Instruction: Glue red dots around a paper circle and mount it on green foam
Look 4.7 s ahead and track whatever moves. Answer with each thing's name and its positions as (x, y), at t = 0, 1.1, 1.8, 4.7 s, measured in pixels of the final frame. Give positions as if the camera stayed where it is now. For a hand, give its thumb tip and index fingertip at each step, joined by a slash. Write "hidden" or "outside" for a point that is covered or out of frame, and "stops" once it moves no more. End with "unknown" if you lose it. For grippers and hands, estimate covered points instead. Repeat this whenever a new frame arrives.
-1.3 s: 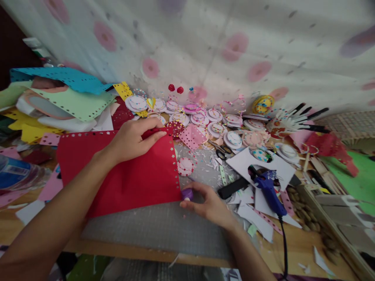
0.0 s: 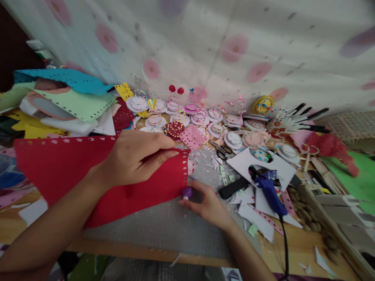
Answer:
red sheet with punched edges: (108, 187) (113, 186) (116, 186) (2, 63)
small purple craft punch: (186, 193) (185, 195) (186, 199) (205, 182)
left hand: (174, 152)/(174, 153) (172, 145)/(172, 147) (170, 146)/(172, 147) (96, 158)/(78, 160)
right hand: (180, 201)/(181, 191) (178, 206)/(179, 194) (178, 206)/(181, 198) (209, 172)/(201, 187)

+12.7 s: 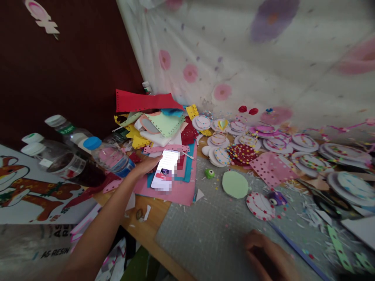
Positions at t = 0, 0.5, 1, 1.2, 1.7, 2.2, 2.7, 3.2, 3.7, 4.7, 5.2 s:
black smartphone: (166, 170) (166, 170) (166, 170) (166, 170) (166, 170) (166, 170) (166, 170) (166, 170) (166, 173) (166, 173) (168, 160)
left hand: (165, 155)/(158, 166) (165, 156)/(161, 167) (166, 169)/(166, 169) (168, 167)/(166, 168) (171, 168)/(165, 170) (168, 164)/(167, 166) (169, 169)/(167, 168) (169, 171)/(167, 169) (169, 174)/(167, 172) (165, 157)/(162, 153) (174, 168)/(164, 156)

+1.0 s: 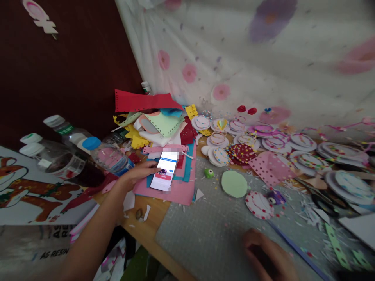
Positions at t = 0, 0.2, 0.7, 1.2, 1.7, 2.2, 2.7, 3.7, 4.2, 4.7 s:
black smartphone: (165, 170) (165, 170) (165, 170) (165, 170) (165, 170) (165, 170) (165, 173) (166, 173) (167, 159) (163, 163)
left hand: (165, 169)/(165, 169) (167, 167)/(166, 168) (171, 168)/(164, 170) (168, 164)/(167, 166) (169, 169)/(166, 168) (169, 171)/(167, 169) (168, 174)/(166, 172) (164, 157)/(161, 153) (173, 168)/(163, 156) (165, 162)/(161, 160)
right hand: (249, 251)/(247, 251) (249, 251)/(247, 250) (249, 252)/(248, 253) (248, 253)/(247, 253) (248, 253)/(246, 252) (249, 253)/(247, 254) (249, 253)/(247, 253) (249, 254)/(246, 255) (262, 258)/(261, 263) (259, 258)/(257, 262)

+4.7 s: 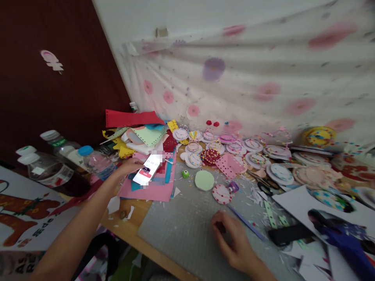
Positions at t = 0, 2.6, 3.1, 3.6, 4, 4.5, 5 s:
paper circle with red dots: (222, 194) (222, 194) (222, 194) (222, 194) (223, 190) (223, 196) (205, 180)
blue-purple tweezers: (246, 222) (246, 222) (246, 222) (246, 222) (238, 210) (240, 184) (270, 188)
left hand: (148, 167)/(146, 167) (157, 167)/(145, 163) unknown

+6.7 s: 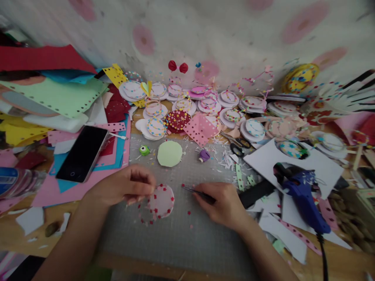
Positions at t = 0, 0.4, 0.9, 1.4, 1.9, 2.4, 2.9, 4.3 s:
paper circle with red dots: (161, 201) (168, 197) (170, 194) (183, 188) stops
blue-purple tweezers: (200, 194) (206, 186) (226, 180) (248, 171) (228, 180) (225, 195) (226, 192) (204, 200)
left hand: (154, 190)/(145, 195) (151, 175)/(144, 185) (159, 173)/(153, 181) (179, 174)/(181, 185) (177, 192)/(185, 187) (184, 199)/(191, 200) (177, 182)/(177, 185) (178, 186)/(182, 188)
right hand: (196, 195)/(193, 197) (193, 193)/(191, 196) (206, 184)/(223, 187) (225, 175)/(238, 182) (195, 197)/(219, 196) (188, 205)/(216, 206) (223, 191)/(210, 191) (196, 199)/(189, 197)

